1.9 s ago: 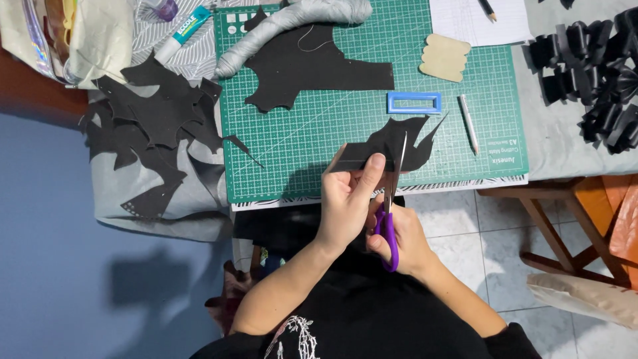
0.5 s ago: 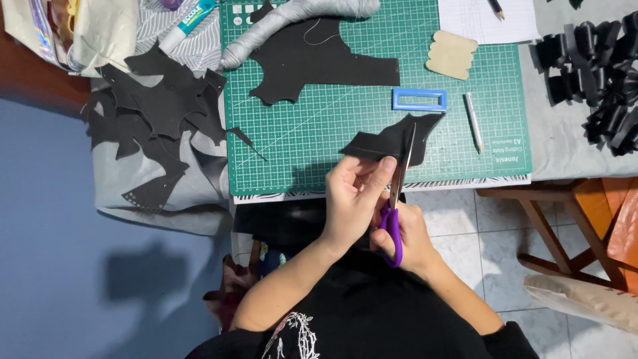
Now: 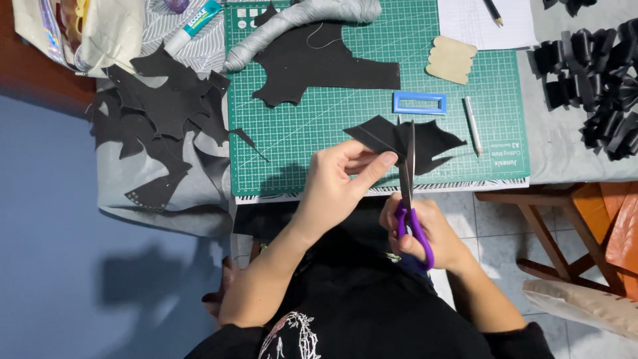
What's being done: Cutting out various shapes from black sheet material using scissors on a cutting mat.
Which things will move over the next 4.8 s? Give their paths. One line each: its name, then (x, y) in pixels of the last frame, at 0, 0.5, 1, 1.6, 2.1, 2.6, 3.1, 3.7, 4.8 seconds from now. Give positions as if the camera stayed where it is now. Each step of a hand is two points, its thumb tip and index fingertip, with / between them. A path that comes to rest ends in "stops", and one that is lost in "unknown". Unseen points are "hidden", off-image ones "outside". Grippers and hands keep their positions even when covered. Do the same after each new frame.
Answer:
purple-handled scissors: (408, 206) (423, 207) (409, 199) (410, 200) (409, 198) (416, 197) (427, 199) (429, 203) (429, 206)
jagged black sheet piece: (411, 143) (418, 143) (416, 147) (414, 148) (413, 145) (425, 138) (427, 148) stops
left hand: (391, 158)/(388, 154) (401, 162)/(400, 154) (407, 170)/(398, 169) (404, 171)/(398, 165) (406, 171)/(398, 162) (401, 154)/(398, 152) (399, 159)/(396, 159) (400, 164)/(398, 163) (395, 160)/(393, 162)
right hand: (399, 248)/(393, 233) (422, 253)/(411, 237) (384, 246)/(379, 226) (387, 240)/(388, 225) (382, 235)/(389, 225) (394, 241)/(399, 223) (414, 248)/(426, 226) (420, 252)/(427, 233) (417, 252)/(434, 237)

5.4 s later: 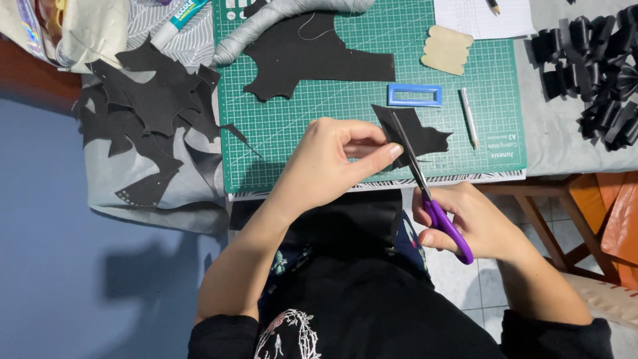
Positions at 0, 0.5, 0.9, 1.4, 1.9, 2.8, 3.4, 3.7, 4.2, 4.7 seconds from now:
purple-handled scissors: (426, 196) (426, 196) (425, 194) (425, 194) (422, 188) (415, 178) (381, 136) (373, 129) (412, 96) (432, 125)
jagged black sheet piece: (417, 136) (417, 135) (418, 137) (414, 136) (410, 136) (406, 142) (363, 103) (353, 102) (333, 125) (333, 125)
narrow black strip: hidden hidden hidden hidden hidden hidden hidden hidden (353, 132) (354, 152)
left hand: (393, 151)/(391, 156) (392, 142)/(388, 144) (393, 146)/(390, 147) (389, 143)/(387, 141) (389, 138)/(385, 140) (378, 132)/(377, 132) (346, 95)/(345, 97) (339, 93)/(338, 95) (349, 126)/(348, 111) (362, 161)/(362, 136)
right hand: (413, 240)/(429, 227) (412, 241)/(429, 227) (409, 238)/(426, 223) (408, 236)/(428, 224) (406, 232)/(424, 218) (400, 218)/(420, 207) (370, 169)/(394, 169) (364, 162)/(386, 160) (376, 124)/(381, 121) (388, 146)/(392, 149)

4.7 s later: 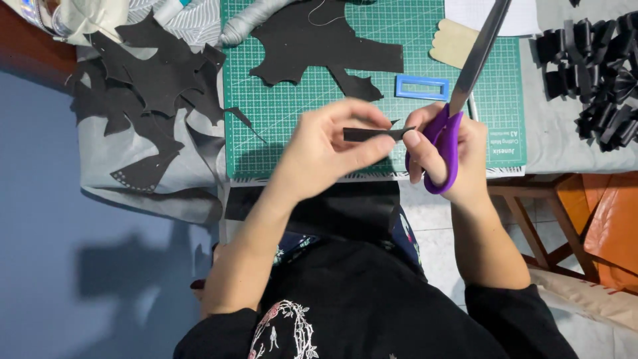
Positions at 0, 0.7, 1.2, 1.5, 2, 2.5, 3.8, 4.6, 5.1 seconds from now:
purple-handled scissors: (453, 112) (393, 196) (392, 204) (384, 218) (415, 203) (413, 180) (383, 196) (387, 199) (389, 201)
narrow black strip: (374, 135) (366, 153) (367, 162) (356, 176) (341, 194) (372, 164) (376, 128) (381, 131) (383, 133)
left hand: (385, 142)/(385, 118) (383, 157)/(381, 151) (385, 165)/(381, 162) (380, 179)/(373, 178) (356, 202)/(354, 194) (373, 181)/(363, 145) (368, 156)/(370, 149) (372, 159)/(373, 154) (375, 161)/(376, 152)
right hand: (407, 131)/(410, 134) (372, 243)/(376, 213) (368, 246)/(378, 225) (363, 255)/(376, 241) (380, 227)/(385, 212) (377, 190)/(379, 186) (358, 241)/(370, 213) (358, 239)/(375, 217) (360, 238)/(377, 220)

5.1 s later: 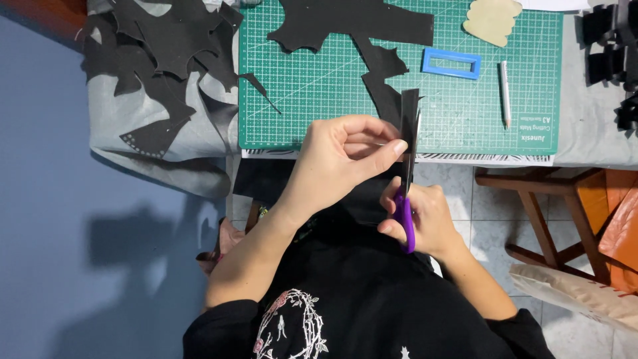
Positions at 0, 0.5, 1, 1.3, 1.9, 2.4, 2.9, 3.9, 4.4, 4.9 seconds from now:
purple-handled scissors: (405, 192) (406, 190) (407, 189) (407, 189) (409, 187) (409, 187) (411, 186) (411, 188) (405, 194) (396, 214)
narrow black strip: (409, 120) (411, 121) (410, 122) (410, 122) (414, 129) (412, 131) (414, 141) (412, 151) (405, 160) (383, 181)
left hand: (398, 149)/(397, 140) (401, 136)/(401, 129) (403, 137)/(400, 130) (402, 137)/(400, 128) (407, 132)/(404, 126) (406, 132)/(403, 126) (407, 131)/(406, 124) (406, 142)/(404, 137) (398, 154)/(398, 146) (378, 176)/(376, 170)
right hand: (372, 229)/(389, 211) (373, 226)/(388, 206) (374, 223)/(390, 208) (373, 224)/(391, 211) (374, 222)/(390, 204) (376, 221)/(391, 208) (375, 222)/(391, 202) (376, 220)/(393, 206) (372, 224)/(390, 211) (384, 254)/(391, 235)

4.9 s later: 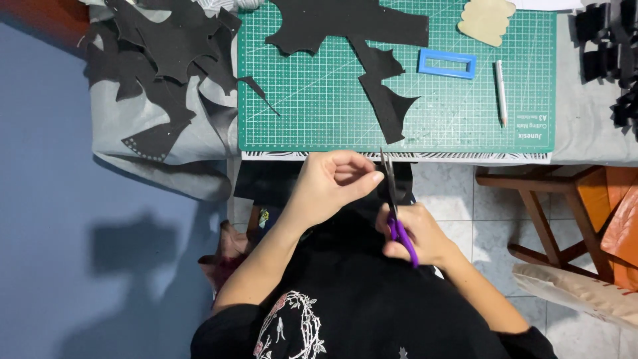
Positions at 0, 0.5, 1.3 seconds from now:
purple-handled scissors: (394, 215) (475, 148) (497, 121)
left hand: (376, 178)/(374, 172) (371, 169)/(372, 170) (433, 218)/(438, 213)
right hand: (384, 256)/(391, 237) (453, 180)/(466, 151) (423, 220)/(419, 213)

